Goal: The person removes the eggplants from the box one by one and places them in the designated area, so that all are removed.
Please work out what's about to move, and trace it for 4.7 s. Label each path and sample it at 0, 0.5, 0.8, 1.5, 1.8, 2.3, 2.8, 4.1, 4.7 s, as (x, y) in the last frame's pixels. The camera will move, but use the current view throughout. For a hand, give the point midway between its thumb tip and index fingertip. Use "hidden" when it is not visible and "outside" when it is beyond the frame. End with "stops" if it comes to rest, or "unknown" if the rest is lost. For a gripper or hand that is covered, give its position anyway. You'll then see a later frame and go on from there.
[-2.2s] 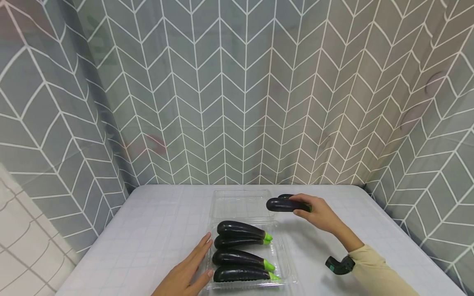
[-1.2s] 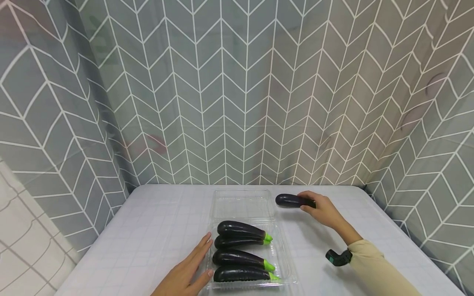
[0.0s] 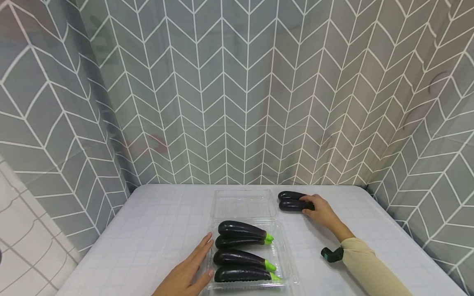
right hand: (302, 207) (302, 206) (299, 203) (286, 203) (280, 206) (270, 215) (261, 222) (247, 233) (245, 234)

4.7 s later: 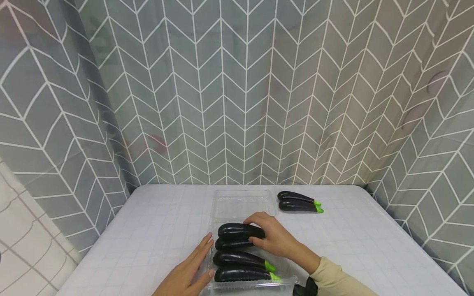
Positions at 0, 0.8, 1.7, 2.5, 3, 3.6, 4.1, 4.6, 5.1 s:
dark purple eggplant with green stem: (241, 231) (242, 229) (250, 220) (267, 212) (278, 209) (289, 206) (295, 206) (299, 206) (300, 208)
right hand: (245, 234) (244, 231) (253, 221) (270, 213) (281, 211) (293, 209) (299, 208) (303, 208) (306, 210)

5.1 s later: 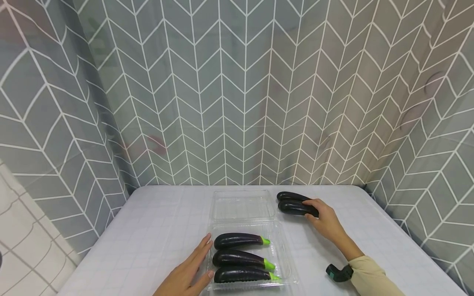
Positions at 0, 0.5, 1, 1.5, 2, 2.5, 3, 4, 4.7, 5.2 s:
dark purple eggplant with green stem: (299, 208) (303, 212) (302, 215) (301, 215) (305, 215) stops
right hand: (305, 210) (307, 213) (306, 217) (305, 216) (293, 210) (275, 212) (260, 222) (249, 241) (246, 248) (246, 240)

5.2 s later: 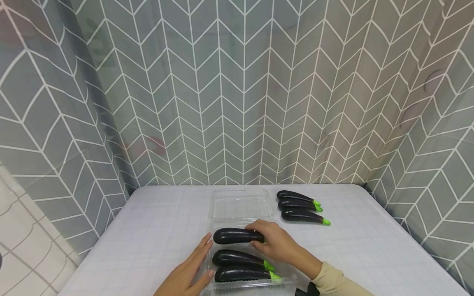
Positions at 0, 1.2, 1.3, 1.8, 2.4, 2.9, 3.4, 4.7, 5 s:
dark purple eggplant with green stem: (238, 235) (251, 218) (253, 218) (262, 215) (275, 212) (284, 212) (294, 212) (305, 218) (306, 222)
right hand: (246, 239) (261, 223) (262, 222) (271, 218) (283, 216) (293, 216) (302, 216) (315, 222) (316, 225)

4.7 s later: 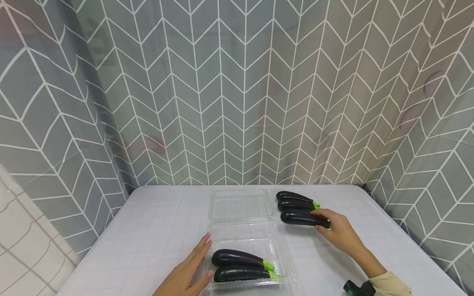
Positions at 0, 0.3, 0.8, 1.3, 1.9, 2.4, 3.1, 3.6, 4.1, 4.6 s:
dark purple eggplant with green stem: (304, 218) (305, 222) (306, 225) stops
right hand: (315, 222) (315, 225) (315, 229) (315, 231) (314, 230) (312, 230) (289, 222) (263, 235) (246, 245) (235, 258)

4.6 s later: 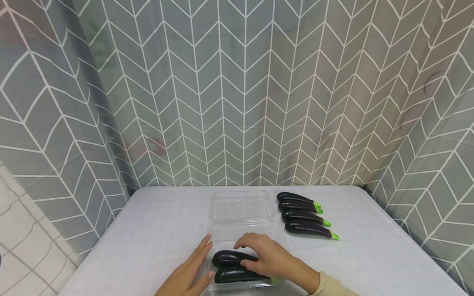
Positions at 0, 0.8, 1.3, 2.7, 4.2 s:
dark purple eggplant with green stem: (239, 259) (240, 257) (241, 250) (249, 238) (279, 225)
right hand: (236, 259) (236, 260) (236, 253) (247, 242) (277, 228)

